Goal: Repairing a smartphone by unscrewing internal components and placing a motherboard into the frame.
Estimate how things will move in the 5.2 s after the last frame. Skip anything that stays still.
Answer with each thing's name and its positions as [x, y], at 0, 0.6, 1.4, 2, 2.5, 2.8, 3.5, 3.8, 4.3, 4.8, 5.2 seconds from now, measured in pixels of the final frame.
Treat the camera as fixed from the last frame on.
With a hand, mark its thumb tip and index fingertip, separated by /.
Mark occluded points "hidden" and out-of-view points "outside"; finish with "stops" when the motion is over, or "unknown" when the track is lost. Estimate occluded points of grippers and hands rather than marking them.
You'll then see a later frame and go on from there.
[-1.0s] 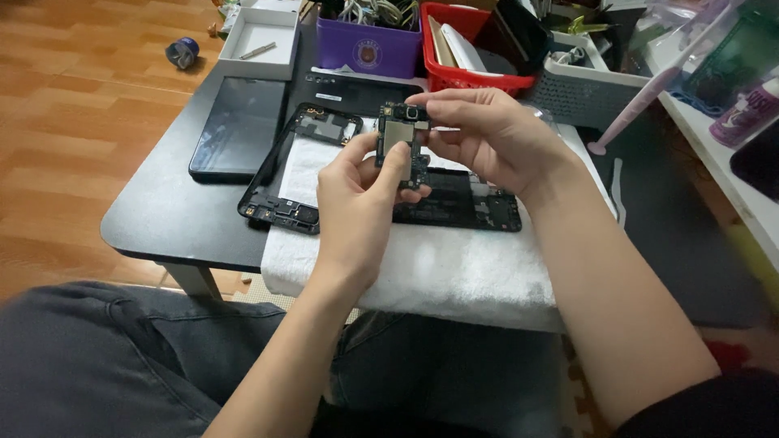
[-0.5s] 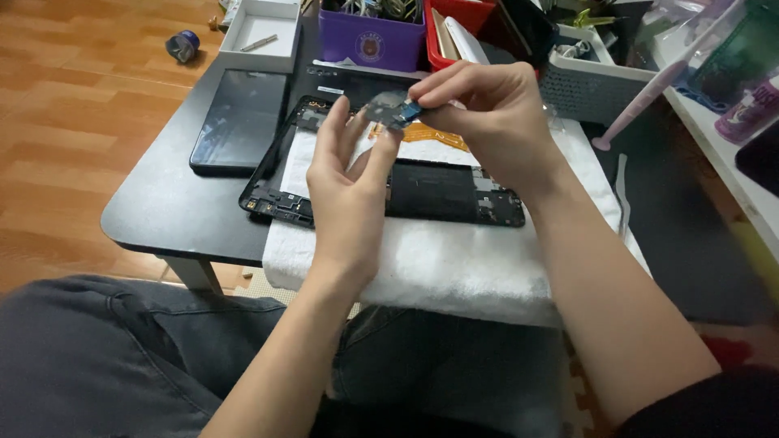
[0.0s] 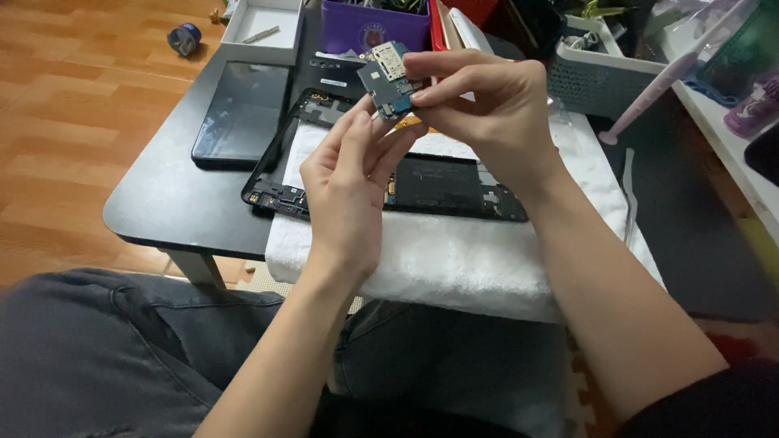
smartphone motherboard: [391, 80] [382, 82] [382, 91] [387, 92] [392, 80] [385, 92] [403, 85] [408, 84] [403, 90] [400, 86] [386, 102]
left hand: [364, 114]/[388, 86] [381, 122]/[366, 101] [402, 126]/[388, 110] [402, 129]/[388, 116] [402, 127]/[393, 113] [398, 130]/[384, 128] [408, 133]/[397, 115] [421, 131]/[411, 125] [415, 137]/[412, 140] [423, 124]/[410, 112] [412, 130]/[406, 126]
right hand: [415, 106]/[416, 99] [425, 105]/[412, 98] [403, 127]/[406, 108] [407, 129]/[401, 115] [415, 113]/[408, 104] [409, 128]/[405, 112] [419, 115]/[418, 105] [429, 111]/[425, 103] [424, 117]/[423, 109] [422, 119]/[419, 108] [411, 144]/[409, 123]

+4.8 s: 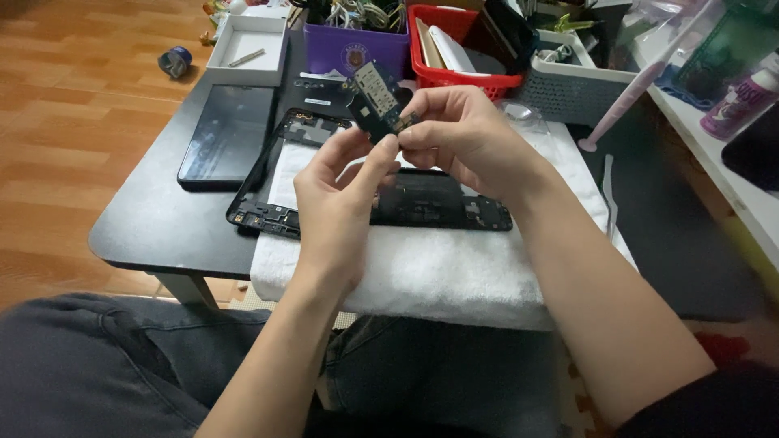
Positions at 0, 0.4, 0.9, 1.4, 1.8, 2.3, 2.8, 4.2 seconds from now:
smartphone motherboard: [375, 103] [362, 119] [356, 129] [356, 129] [360, 127] [361, 126] [354, 125] [325, 134]
left hand: [397, 139]/[386, 128] [389, 145]/[384, 141] [391, 144]/[386, 137] [383, 145]/[385, 142] [396, 149]/[380, 131] [398, 152]/[387, 138] [392, 142]/[381, 131] [366, 146]/[351, 139]
right hand: [399, 134]/[396, 123] [389, 158]/[386, 138] [388, 165]/[387, 138] [390, 150]/[382, 130] [393, 140]/[382, 129] [387, 140]/[380, 138] [398, 101]/[381, 129] [467, 56]/[462, 65]

